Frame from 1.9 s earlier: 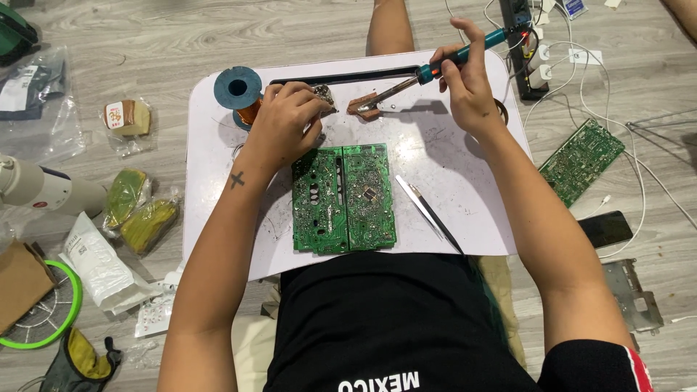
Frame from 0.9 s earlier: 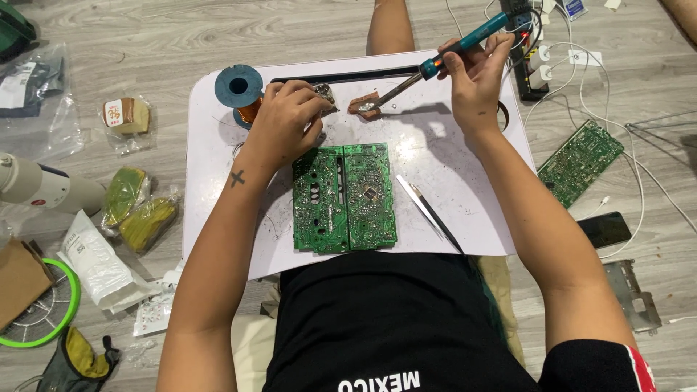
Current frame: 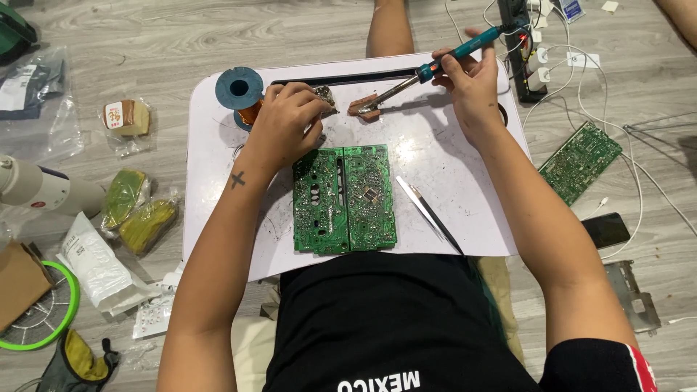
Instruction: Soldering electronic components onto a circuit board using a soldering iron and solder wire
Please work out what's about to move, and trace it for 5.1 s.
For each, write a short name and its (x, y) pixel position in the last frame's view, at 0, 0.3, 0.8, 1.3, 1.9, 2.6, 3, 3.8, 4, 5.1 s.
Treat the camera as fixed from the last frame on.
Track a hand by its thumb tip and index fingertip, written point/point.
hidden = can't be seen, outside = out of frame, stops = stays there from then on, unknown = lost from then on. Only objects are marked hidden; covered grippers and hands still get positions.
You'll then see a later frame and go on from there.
silver metal tweezers: (419, 206) (419, 206) (419, 206) (419, 206) (419, 206) (419, 206) (419, 206) (426, 232) (425, 219) (354, 101)
left hand: (319, 118)/(328, 109) (320, 120)/(328, 112) (319, 120)/(328, 111) (319, 120)/(329, 112) (319, 121)/(328, 111) (330, 122)/(342, 116) (415, 211)/(418, 207) (412, 220)/(415, 217) (413, 223)/(418, 220) (339, 111)/(348, 96)

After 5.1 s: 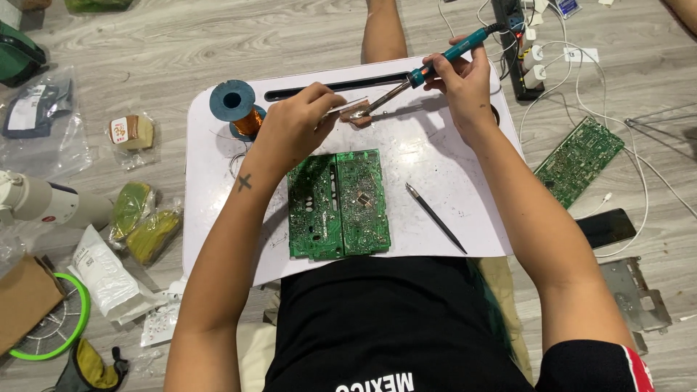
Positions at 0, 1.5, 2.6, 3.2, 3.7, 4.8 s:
teal soldering iron: (425, 73) (424, 72) (423, 72) (425, 70) (430, 66) (440, 59)
silver metal tweezers: (344, 107) (334, 121) (334, 122) (337, 119) (338, 119) (370, 122)
left hand: (330, 116)/(338, 102) (325, 125)/(326, 115) (326, 128)/(329, 118) (325, 125)/(330, 116) (333, 123)/(339, 118) (365, 126)/(371, 117)
right hand: (437, 58)/(451, 42) (440, 58)/(455, 40) (442, 57)/(456, 37) (443, 54)/(458, 34) (451, 52)/(466, 33) (462, 46)/(479, 32)

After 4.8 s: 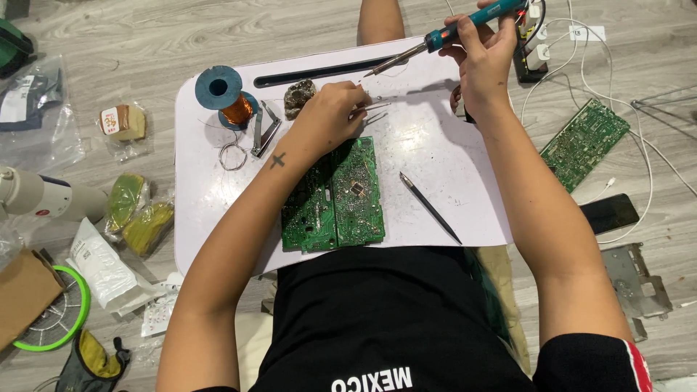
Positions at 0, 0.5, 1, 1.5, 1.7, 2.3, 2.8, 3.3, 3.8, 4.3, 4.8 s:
teal soldering iron: (440, 38) (444, 40) (441, 46) (443, 48) stops
left hand: (361, 112)/(368, 102) (355, 113)/(361, 102) (351, 110)/(353, 100) (358, 106)/(358, 98) stops

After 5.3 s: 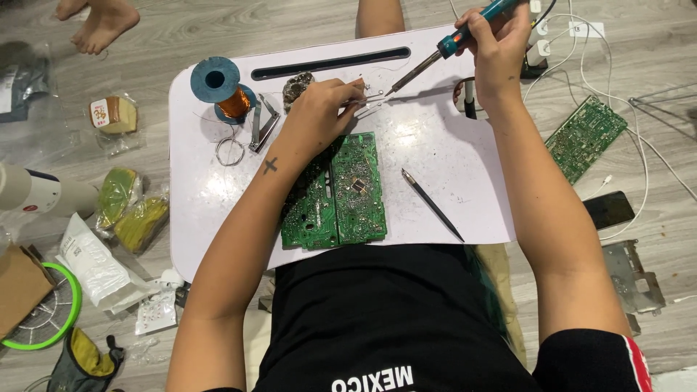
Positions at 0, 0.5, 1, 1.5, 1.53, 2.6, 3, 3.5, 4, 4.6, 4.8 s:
silver metal tweezers: (360, 99) (363, 104) (345, 95) (340, 93) (340, 93) (335, 95) stops
left hand: (356, 105)/(361, 99) (358, 107)/(359, 103) (339, 101)/(344, 92) (332, 100)/(336, 91) (332, 100)/(335, 92) (327, 99)/(329, 91) (321, 102)/(325, 97) stops

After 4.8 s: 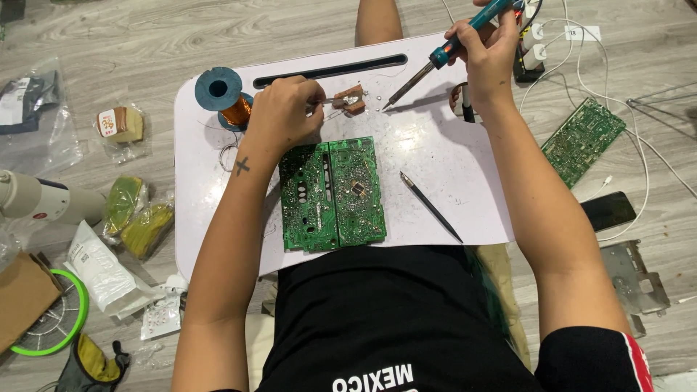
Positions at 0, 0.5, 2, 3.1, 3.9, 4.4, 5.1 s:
silver metal tweezers: (328, 101) (341, 105) (367, 107) (368, 101) stops
left hand: (316, 106)/(318, 101) (333, 109)/(335, 104) (351, 104)/(353, 105) (352, 99)/(354, 99) stops

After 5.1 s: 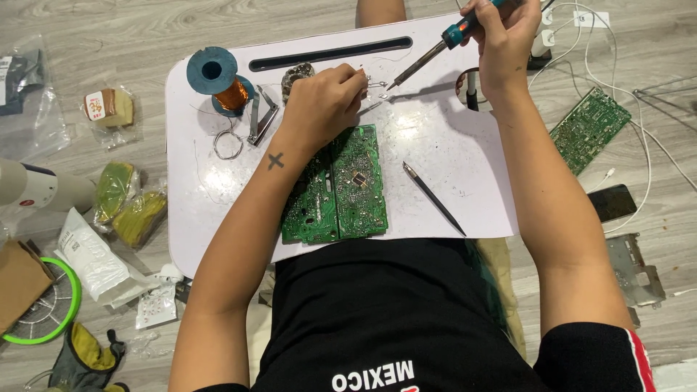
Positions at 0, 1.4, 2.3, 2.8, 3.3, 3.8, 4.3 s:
silver metal tweezers: (371, 84) (374, 82) (374, 81) (375, 81) (377, 75) (382, 76) (383, 75)
left hand: (357, 86)/(357, 83) (360, 91)/(363, 84) (361, 87)/(363, 84) (362, 87)/(364, 82) (363, 81)/(368, 76) (367, 85)/(372, 80) (367, 86)/(371, 83)
right hand: (481, 5)/outside outside outside outside outside stops

